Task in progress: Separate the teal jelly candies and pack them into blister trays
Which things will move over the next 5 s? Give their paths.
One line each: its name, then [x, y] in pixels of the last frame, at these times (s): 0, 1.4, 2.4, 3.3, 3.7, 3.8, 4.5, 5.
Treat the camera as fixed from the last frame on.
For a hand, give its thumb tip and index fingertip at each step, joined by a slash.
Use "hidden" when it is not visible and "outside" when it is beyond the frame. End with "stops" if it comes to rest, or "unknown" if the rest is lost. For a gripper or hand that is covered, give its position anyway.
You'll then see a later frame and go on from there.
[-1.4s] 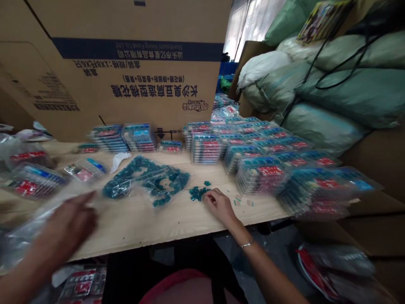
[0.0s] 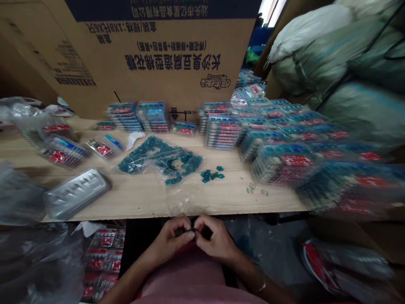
clear plastic blister tray: [187, 203] [201, 202] [193, 203] [195, 200] [195, 200] [195, 200] [194, 205] [195, 203]
teal jelly candy: [192, 231] [220, 201] [209, 200] stops
teal jelly candy: hidden hidden [205, 182] [200, 198] [199, 208] [198, 213] [198, 203] [201, 201]
left hand: [194, 232]/[188, 237] [187, 193]/[182, 193] [186, 198]/[187, 199] [203, 203]/[201, 199] [196, 211]/[202, 207] [193, 215]/[202, 211] [189, 211]/[192, 205] [189, 210]/[192, 205]
right hand: [198, 236]/[195, 234] [220, 205]/[219, 205] [205, 185]/[202, 183] [200, 201]/[197, 202] [205, 211]/[200, 214] [204, 215]/[201, 220] [201, 206]/[197, 208] [203, 204]/[201, 207]

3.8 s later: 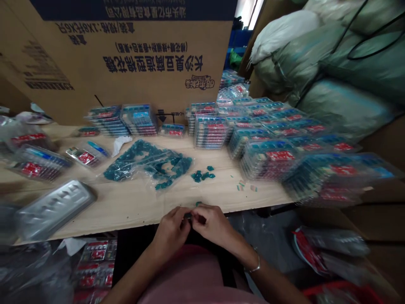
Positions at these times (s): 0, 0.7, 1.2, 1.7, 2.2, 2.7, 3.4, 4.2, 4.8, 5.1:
teal jelly candy: [189, 217] [189, 206] [192, 204] stops
teal jelly candy: hidden hidden hidden [210, 168] [196, 185] [184, 199] [188, 203] hidden hidden hidden
teal jelly candy: hidden hidden hidden hidden hidden hidden [213, 177] [183, 199] [181, 207] [180, 207]
left hand: [185, 219]/[193, 214] [181, 215]/[184, 208] [181, 214]/[184, 208] [194, 206]/[198, 207] [196, 195]/[196, 188] [183, 196]/[184, 203] [186, 207]/[189, 205] [188, 202]/[185, 199] [182, 209]/[180, 207] [181, 210]/[179, 205]
right hand: [196, 218]/[193, 224] [192, 209]/[189, 211] [195, 206]/[193, 210] [209, 176]/[207, 176] [201, 189]/[201, 184] [184, 203]/[183, 199] [214, 178]/[212, 177] [185, 199]/[186, 198] [181, 206]/[183, 206] [181, 206]/[182, 207]

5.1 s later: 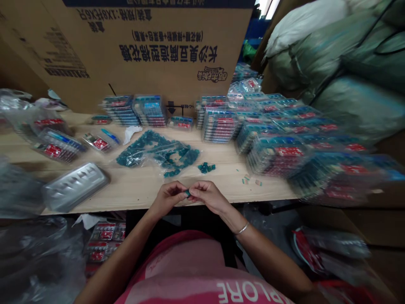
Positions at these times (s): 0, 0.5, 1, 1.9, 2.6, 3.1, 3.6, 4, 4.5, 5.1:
clear plastic blister tray: [190, 193] [189, 192] [193, 192] [192, 192] [192, 192] [192, 192] [186, 194] [193, 191] [193, 190] [214, 177]
blister pack with blue tool and red packet: [102, 140] [102, 140] [102, 140] [102, 140] [102, 140] [102, 140] [102, 140] [102, 140] [98, 141] [116, 153]
teal jelly candy: hidden hidden [193, 191] [193, 191] [193, 191] [193, 191] [193, 191] [193, 191] [194, 191] [214, 176]
teal jelly candy: [188, 193] [184, 193] [185, 193] [185, 193] [185, 193] [186, 193] [187, 193] [187, 192] [187, 192] [208, 177]
teal jelly candy: hidden hidden [212, 173] [186, 202] [184, 212] [178, 192] [179, 193] [180, 194] [181, 193] [202, 177]
left hand: [189, 195]/[187, 191] [181, 199]/[185, 188] [188, 194]/[190, 192] [186, 203]/[183, 205] [183, 209]/[182, 215] [179, 197]/[181, 193] [179, 199]/[182, 193] [109, 157]/[110, 156] [103, 148]/[102, 151] [132, 176]/[130, 177]
right hand: [189, 191]/[189, 193] [184, 195]/[188, 201] [217, 170]/[212, 170] [189, 206]/[190, 204] [185, 213]/[189, 208] [183, 193]/[181, 194] [183, 192]/[178, 193] [211, 186]/[207, 182] [199, 202]/[194, 191] [217, 184]/[214, 176]

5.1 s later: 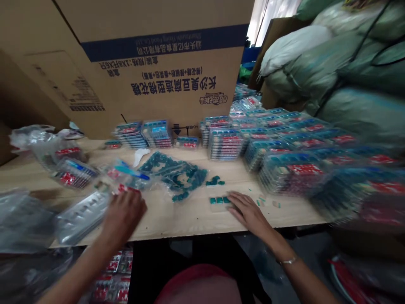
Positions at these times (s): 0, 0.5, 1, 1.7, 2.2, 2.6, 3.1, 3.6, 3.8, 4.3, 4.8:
blister pack with blue tool and red packet: [127, 181] [195, 224] [195, 223] [195, 220] [192, 224] [190, 226] [187, 226] stops
left hand: [141, 204]/[139, 205] [208, 232]/[207, 229] [178, 236]/[180, 243] [181, 239]/[174, 235] [181, 239]/[173, 238] [180, 242]/[169, 235] [178, 242]/[168, 228] [178, 241]/[170, 227] [177, 242]/[169, 227] [181, 243]/[172, 228] [184, 245]/[174, 230]
right hand: [231, 208]/[226, 199] [213, 216]/[207, 218] [191, 234]/[188, 236] [185, 234]/[186, 236] [184, 238]/[185, 240] [184, 245]/[185, 245] [182, 248]/[181, 237] [184, 234]/[180, 239] [183, 232]/[182, 238] [186, 234]/[188, 237] [184, 238]/[188, 237]

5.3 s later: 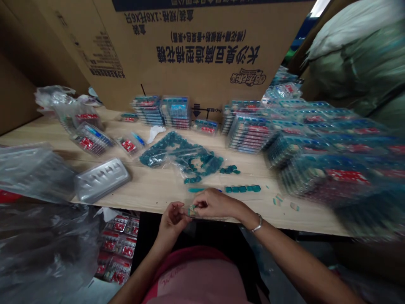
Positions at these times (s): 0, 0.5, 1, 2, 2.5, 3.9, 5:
clear plastic blister tray: [242, 188] [242, 188] [248, 189] [242, 196] [232, 221] [208, 204] [206, 124]
blister pack with blue tool and red packet: [201, 202] [207, 203] [210, 204] [206, 208] [209, 211] [210, 212] [206, 126]
teal jelly candy: [249, 188] [249, 188] [248, 192] [246, 198] [247, 225] hidden hidden
teal jelly candy: [242, 188] [242, 188] [242, 190] [240, 193] [235, 222] [211, 204] hidden
teal jelly candy: [235, 189] [235, 189] [235, 189] [234, 189] [224, 218] [204, 204] hidden
teal jelly candy: [228, 189] [228, 189] [236, 191] [223, 204] [213, 214] [196, 204] hidden
left hand: [192, 218]/[183, 207] [192, 218]/[186, 208] [190, 217]/[195, 214] [186, 218]/[188, 209] [216, 219]/[210, 217] [188, 206]/[187, 209] [178, 185]/[180, 179]
right hand: [197, 211]/[203, 214] [195, 216]/[195, 219] [233, 202]/[227, 188] [246, 208]/[236, 179] [239, 229]/[229, 195] [214, 222]/[204, 206] [200, 130]/[205, 120]

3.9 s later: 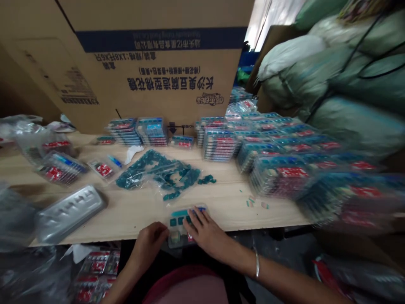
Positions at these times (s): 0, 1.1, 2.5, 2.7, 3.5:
clear plastic blister tray: [186, 220] [182, 141] [180, 138] stops
blister pack with blue tool and red packet: [188, 227] [182, 142] [181, 139] stops
blister pack with blue tool and red packet: [107, 167] [107, 167] [112, 178] [133, 219] [121, 214]
left hand: [167, 225]/[167, 228] [156, 205]/[158, 199] [125, 202]/[127, 204] [148, 230]/[151, 233] [130, 218]/[130, 218]
right hand: [195, 237]/[183, 222] [177, 146]/[181, 137] [183, 189]/[179, 182] [177, 188]/[172, 185] [186, 202]/[179, 199]

